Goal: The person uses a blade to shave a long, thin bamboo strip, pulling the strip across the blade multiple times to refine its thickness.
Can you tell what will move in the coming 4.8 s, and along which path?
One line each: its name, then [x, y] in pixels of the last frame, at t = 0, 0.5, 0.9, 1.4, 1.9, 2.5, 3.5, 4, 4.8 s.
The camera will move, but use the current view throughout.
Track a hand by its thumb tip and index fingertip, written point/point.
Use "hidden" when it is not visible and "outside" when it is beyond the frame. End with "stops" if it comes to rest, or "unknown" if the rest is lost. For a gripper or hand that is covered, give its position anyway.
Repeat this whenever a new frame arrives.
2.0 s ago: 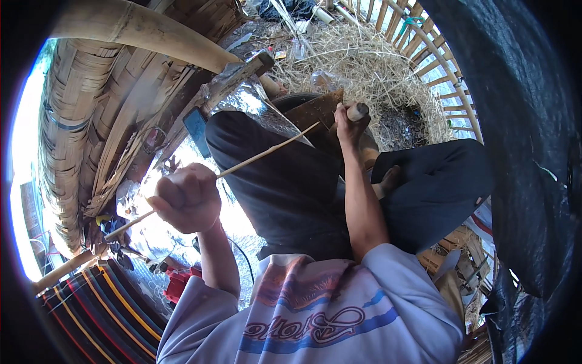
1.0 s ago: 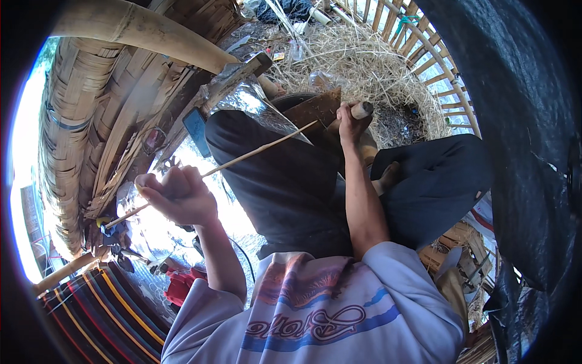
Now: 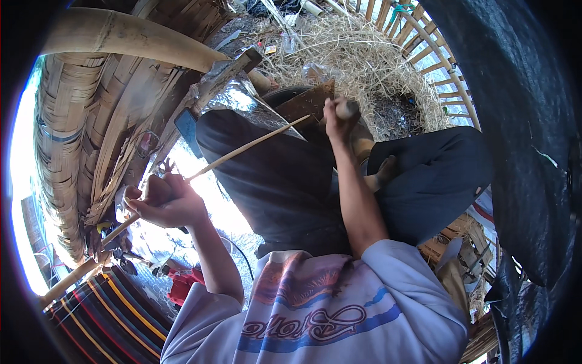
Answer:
thin bamboo strip: [206, 169] [203, 171] [204, 172] [203, 170] [197, 160] [190, 152] [183, 129] [186, 133] [185, 134]
wooden-handled blade tool: [341, 112] [343, 111] [345, 109] [346, 108] [343, 107] [337, 103] [334, 102] [334, 105] [346, 99]
left hand: [155, 184]/[128, 184] [160, 177]/[133, 193] [157, 176]/[136, 187] [149, 176]/[138, 180] [146, 160]/[122, 178] [118, 164]/[139, 154] [111, 146]/[145, 133] [111, 150]/[145, 139] [111, 146]/[141, 140]
right hand: [326, 98]/[328, 106] [328, 99]/[331, 106] [333, 97]/[335, 105] [332, 95]/[333, 104] [329, 95]/[331, 103] [322, 95]/[325, 103] [323, 94]/[325, 100] [321, 95]/[323, 102] [342, 82]/[344, 92]

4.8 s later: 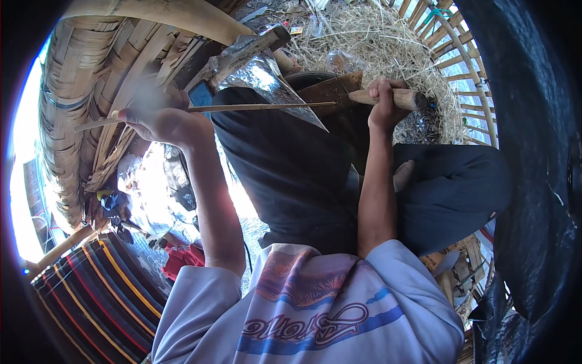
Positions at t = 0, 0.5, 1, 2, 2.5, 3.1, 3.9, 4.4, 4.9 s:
thin bamboo strip: [205, 108] [207, 106] [212, 109] [211, 104] [212, 103] [213, 112] [211, 114] [217, 100] [219, 108]
wooden-handled blade tool: [382, 96] [380, 100] [380, 101] [370, 95] [373, 98] [376, 99] [376, 96] [396, 106] [388, 101]
left hand: [116, 114]/[152, 110] [116, 113]/[152, 107] [122, 121]/[150, 113] [124, 106]/[147, 102] [124, 102]/[149, 97] [125, 121]/[143, 109] [125, 130]/[153, 118] [124, 123]/[150, 100] [126, 137]/[159, 123]
right hand: [381, 79]/[381, 88] [372, 82]/[372, 92] [374, 84]/[376, 90] [360, 84]/[360, 91] [365, 80]/[364, 88] [372, 81]/[376, 87] [375, 79]/[379, 85] [400, 90]/[404, 96] [384, 82]/[386, 90]

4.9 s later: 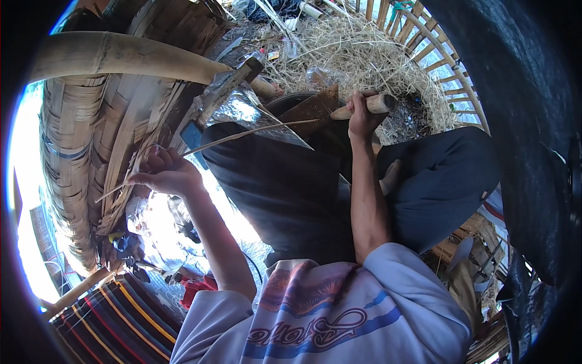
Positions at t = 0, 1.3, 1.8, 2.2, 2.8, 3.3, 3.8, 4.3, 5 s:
wooden-handled blade tool: [361, 107] [353, 103] [345, 104] [347, 103] [349, 104] [343, 111] [343, 115] [362, 108] [353, 111]
left hand: [127, 182]/[154, 167] [126, 188]/[154, 173] [124, 183]/[153, 170] [124, 177]/[154, 168] [124, 180]/[153, 170] [126, 169]/[157, 160] [128, 167]/[155, 161] [140, 153]/[152, 147] [149, 176]/[159, 152]
right hand: [353, 90]/[356, 98] [344, 87]/[349, 94] [333, 92]/[336, 100] [332, 91]/[334, 99] [332, 90]/[336, 98] [330, 102]/[332, 109] [329, 104]/[332, 112] [359, 89]/[363, 97] [338, 100]/[339, 107]

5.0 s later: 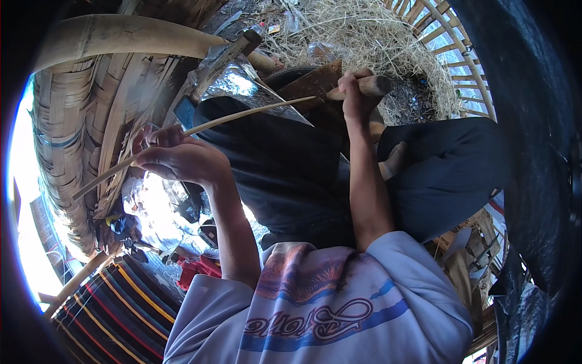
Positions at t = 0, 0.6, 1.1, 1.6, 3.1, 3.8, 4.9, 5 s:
thin bamboo strip: [192, 131] [195, 130] [196, 136] [197, 133] [185, 123] [194, 91] [200, 111] [201, 110]
wooden-handled blade tool: [356, 88] [347, 86] [355, 89] [350, 90] [355, 94] [371, 95] [356, 93] [363, 89]
left hand: [136, 159]/[146, 132] [136, 161]/[151, 138] [136, 166]/[149, 145] [136, 167]/[151, 146] [130, 145]/[152, 127] [124, 87]/[134, 92] [132, 125]/[133, 122] [132, 124]/[132, 121]
right hand: [341, 75]/[342, 83] [331, 79]/[333, 86] [347, 71]/[346, 79] [335, 76]/[336, 85] [348, 78]/[350, 84] [374, 78]/[378, 84] [348, 76]/[352, 83] [355, 73]/[358, 80]

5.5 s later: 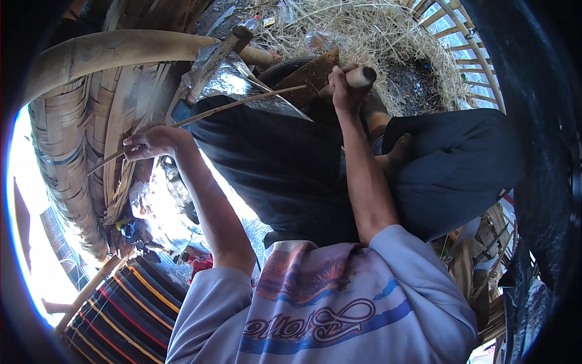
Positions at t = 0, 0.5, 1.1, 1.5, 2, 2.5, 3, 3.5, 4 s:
thin bamboo strip: [195, 118] [193, 115] [188, 119] [185, 115] [178, 117] [183, 118] [193, 93] [200, 93] [203, 98]
wooden-handled blade tool: [348, 81] [347, 77] [341, 83] [340, 85] [346, 84] [352, 82] [368, 96] [367, 81] [356, 68]
left hand: [130, 139]/[132, 137] [127, 134]/[127, 134] [124, 135]/[127, 136] [128, 126]/[132, 128] [129, 117]/[128, 123] [127, 128]/[127, 131] [133, 104]/[128, 105] [139, 112]/[137, 115] [142, 118]/[135, 121]
right hand: [340, 66]/[345, 73] [333, 66]/[338, 73] [331, 69]/[332, 78] [325, 69]/[328, 78] [340, 65]/[339, 73] [344, 69]/[352, 73] [377, 81]/[380, 85] [366, 63]/[373, 70] [346, 48]/[352, 58]

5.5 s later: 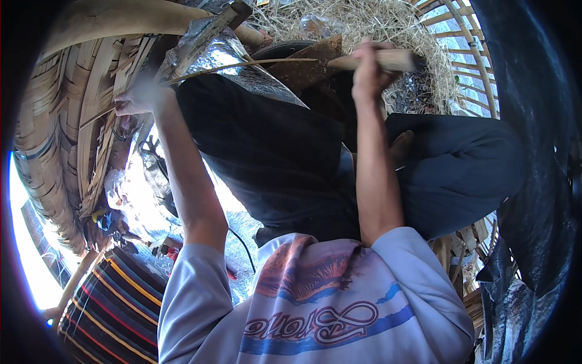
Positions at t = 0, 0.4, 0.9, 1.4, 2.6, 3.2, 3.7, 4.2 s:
thin bamboo strip: [195, 74] [190, 78] [189, 79] [196, 78] [178, 84] [180, 108] [189, 127] [204, 135]
wooden-handled blade tool: [370, 61] [381, 50] [379, 42] [374, 45] [345, 57] [385, 55] [381, 53] [363, 53]
left hand: [117, 102]/[115, 101] [116, 104]/[114, 104] [118, 100]/[109, 107] [116, 102]/[111, 108] [109, 102]/[104, 107] [115, 123]/[133, 126] [127, 148]/[141, 151] [137, 157]/[151, 154]
right hand: [367, 38]/[369, 48] [365, 26]/[372, 35] [363, 18]/[372, 26] [359, 21]/[370, 28] [335, 43]/[338, 50] [383, 34]/[392, 40] [363, 32]/[369, 38] [353, 35]/[358, 43]

